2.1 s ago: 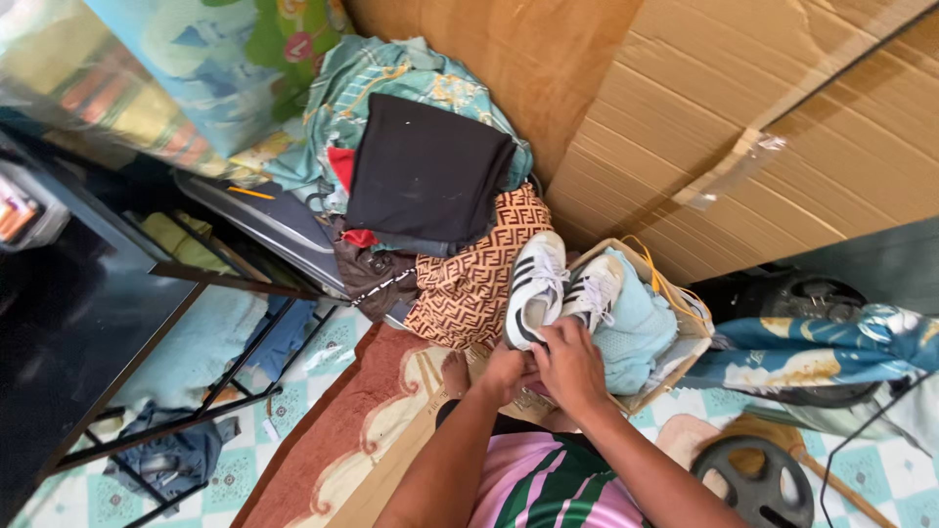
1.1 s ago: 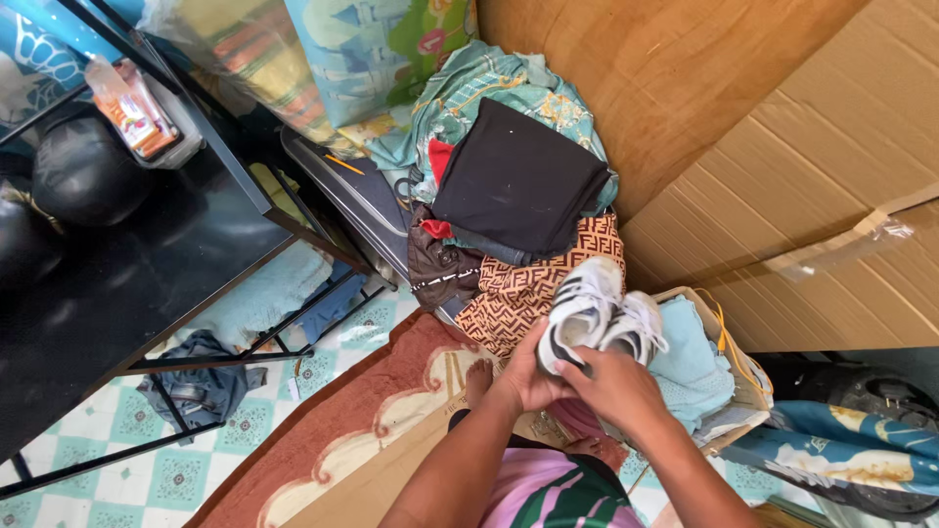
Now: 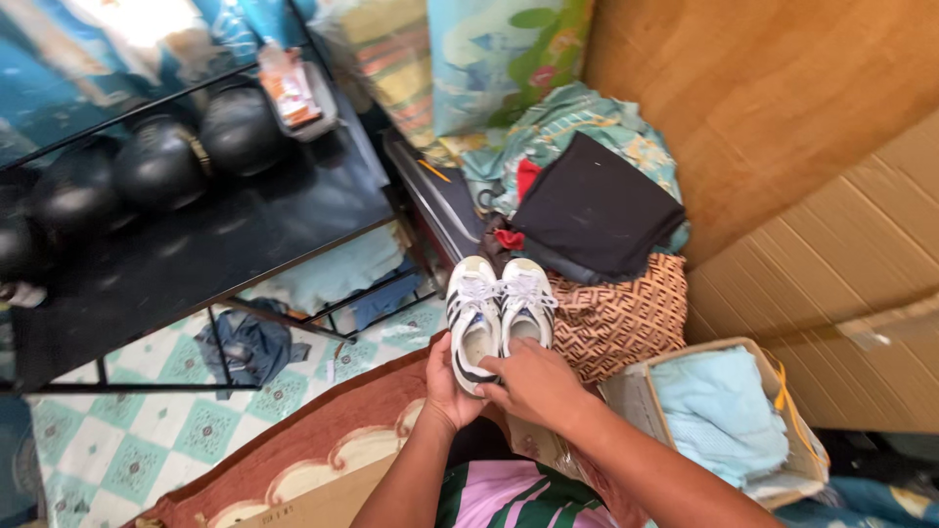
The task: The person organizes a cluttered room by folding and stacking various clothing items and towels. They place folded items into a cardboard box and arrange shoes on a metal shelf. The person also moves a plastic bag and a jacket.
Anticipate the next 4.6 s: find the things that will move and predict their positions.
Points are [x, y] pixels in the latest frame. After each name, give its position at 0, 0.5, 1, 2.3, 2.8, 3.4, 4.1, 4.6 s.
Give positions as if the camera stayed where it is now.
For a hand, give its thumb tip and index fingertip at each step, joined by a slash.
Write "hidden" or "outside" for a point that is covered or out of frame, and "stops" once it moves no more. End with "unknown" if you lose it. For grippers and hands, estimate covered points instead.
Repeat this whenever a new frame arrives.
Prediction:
pair of white striped sneakers: [499, 312] [391, 301] [291, 207] outside outside outside outside outside
left hand: [447, 333]/[485, 325] [349, 337]/[393, 319] [249, 249]/[301, 227] outside outside outside outside outside
right hand: [479, 395]/[483, 370] [387, 393]/[388, 366] [282, 297]/[285, 270] outside unknown

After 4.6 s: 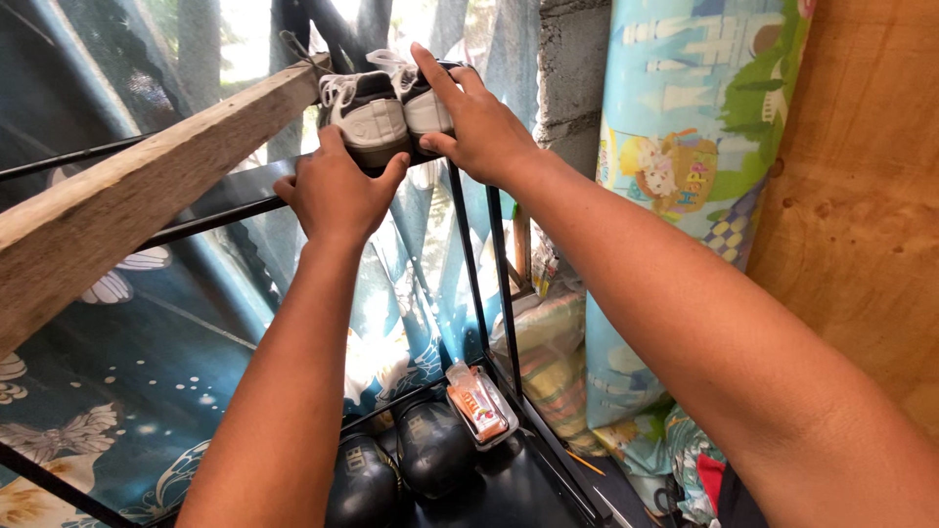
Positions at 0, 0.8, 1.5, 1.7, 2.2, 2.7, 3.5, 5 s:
pair of white striped sneakers: [393, 110] [429, 99] hidden hidden hidden hidden hidden hidden
stack of folded dark clothes: [738, 503] [738, 503] [738, 503] [738, 503] [738, 503] [738, 503] [738, 503] [729, 457]
left hand: [404, 165]/[341, 140] [436, 139]/[352, 91] [625, 297]/[606, 275] [687, 356]/[671, 334] [759, 454]/[742, 431] [729, 505]/[712, 491] [746, 526]/[732, 519] [674, 467]/[651, 476]
right hand: [423, 147]/[416, 48] [464, 148]/[484, 58] [649, 281]/[648, 229] [721, 338]/[715, 293] [832, 455]/[837, 426] [837, 527]/outside outside [782, 450]/[774, 473]

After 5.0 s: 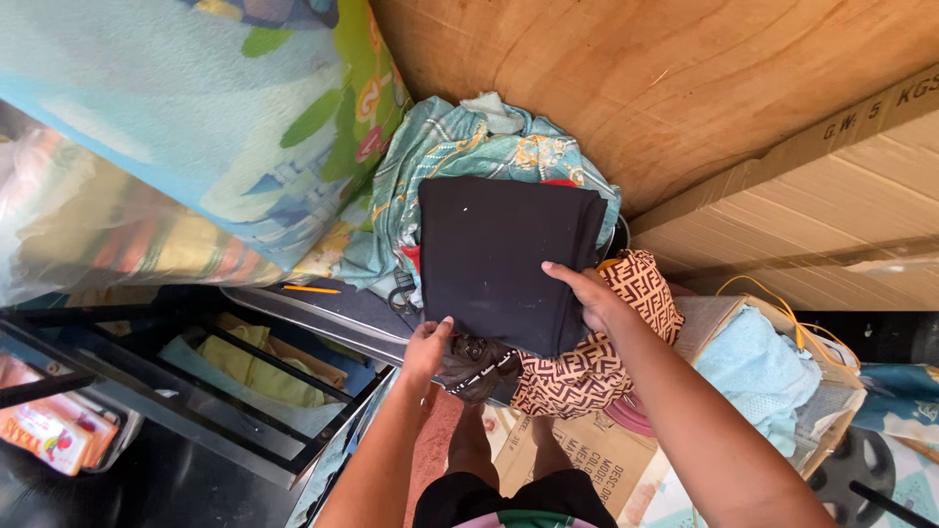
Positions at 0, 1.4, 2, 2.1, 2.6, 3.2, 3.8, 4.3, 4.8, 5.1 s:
stack of folded dark clothes: [506, 261] [799, 444] outside outside outside [797, 463] [769, 435] [770, 406] [788, 388] [767, 376]
left hand: [449, 319]/[436, 324] [719, 350]/[702, 368] outside outside outside [738, 397]/[689, 376] [702, 398]/[656, 380] [688, 392]/[647, 387] [729, 379]/[691, 361] [689, 384]/[650, 367]
right hand: [547, 266]/[547, 275] [851, 493]/[818, 469] outside outside outside [859, 506]/[818, 487] [821, 469]/[797, 475] [837, 431]/[827, 430] [834, 425]/[811, 423] [836, 405]/[823, 403]

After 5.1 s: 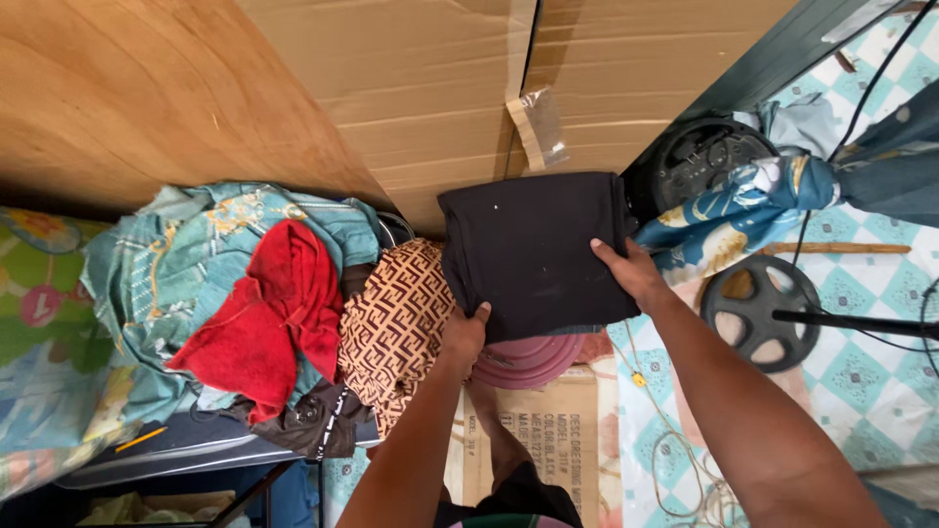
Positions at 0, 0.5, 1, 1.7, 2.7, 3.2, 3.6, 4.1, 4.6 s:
tan and brown patterned cloth bundle: [399, 326] [399, 326] [409, 323] [414, 306] [340, 292] [490, 234] [634, 243] [543, 253] [547, 258]
left hand: [486, 307]/[463, 310] [418, 320]/[384, 307] [400, 325]/[349, 317] [387, 312]/[364, 306] [265, 312]/[299, 293] [350, 276]/[426, 244] [510, 265]/[576, 242] [490, 292]/[518, 278] [495, 234]/[439, 184]
right hand: [598, 243]/[607, 242] [657, 294]/[638, 298] [496, 354]/[502, 355] [467, 287]/[452, 299] [410, 251]/[395, 264] [574, 132]/[533, 151] [743, 141]/[689, 159] [567, 222]/[619, 166] [625, 256]/[678, 210]

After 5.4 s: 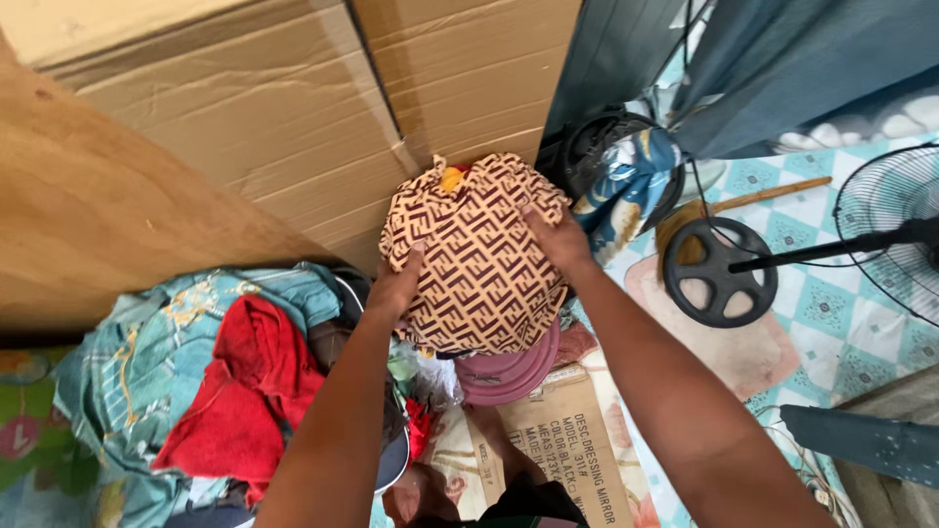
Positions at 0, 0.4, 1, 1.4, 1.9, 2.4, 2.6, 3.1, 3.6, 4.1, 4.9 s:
tan and brown patterned cloth bundle: [475, 257] [473, 262] [473, 257] [484, 255] [470, 246] [461, 242] stops
clear plastic bag: [433, 378] [433, 378] [433, 378] [433, 378] [433, 378] [433, 378] [410, 355] [441, 351] [369, 424] [245, 506] outside
left hand: [415, 252]/[387, 262] [373, 303]/[386, 324] [412, 311]/[436, 297] [417, 321]/[413, 324] [354, 422]/[354, 430] [303, 493]/[308, 495] [309, 502]/[301, 499] [341, 511]/[346, 508] [319, 447]/[322, 438] [268, 491]/[278, 475] outside
right hand: [523, 209]/[546, 201] [497, 253]/[536, 204] [463, 290]/[487, 222] [456, 300]/[475, 231] [442, 297]/[457, 232] [401, 388]/[385, 351] [419, 376]/[411, 339] [443, 379]/[447, 363] [379, 396]/[393, 405] [283, 507]/[231, 441] outside

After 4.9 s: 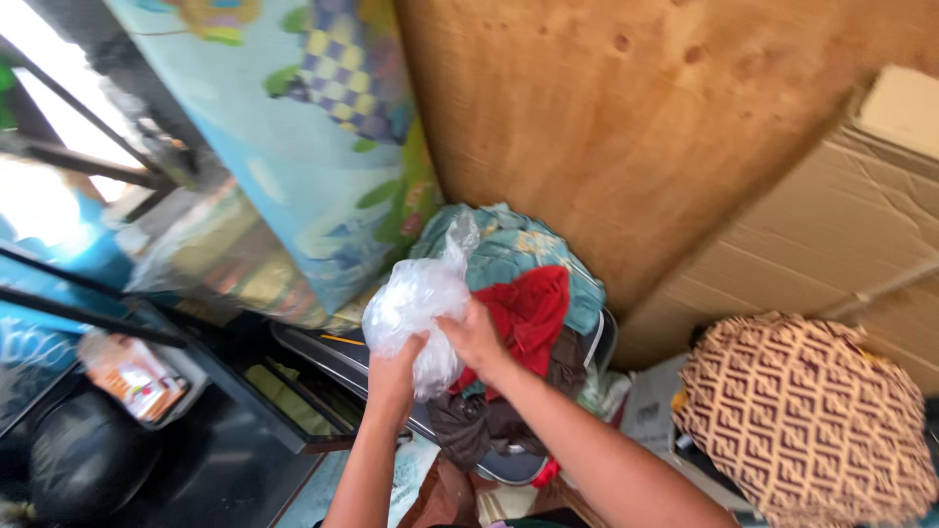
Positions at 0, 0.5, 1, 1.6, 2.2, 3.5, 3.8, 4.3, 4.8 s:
clear plastic bag: [418, 308] [357, 290] [63, 186] outside outside hidden hidden hidden hidden
red towel: [525, 315] [525, 315] [525, 315] [525, 315] [525, 315] [525, 315] [525, 315] [520, 309] [539, 293]
left hand: [422, 336]/[411, 313] [330, 307]/[319, 284] [88, 204]/[141, 178] outside outside [373, 221]/[375, 218] [439, 290]/[433, 280] [474, 340]/[463, 319] [524, 356]/[532, 353]
right hand: [437, 318]/[437, 293] [378, 282]/[365, 274] [156, 213]/[133, 150] [130, 150]/[106, 74] [25, 71]/outside [448, 180]/[442, 161] [528, 274]/[531, 260] [605, 388]/[609, 381] [564, 380]/[585, 343]

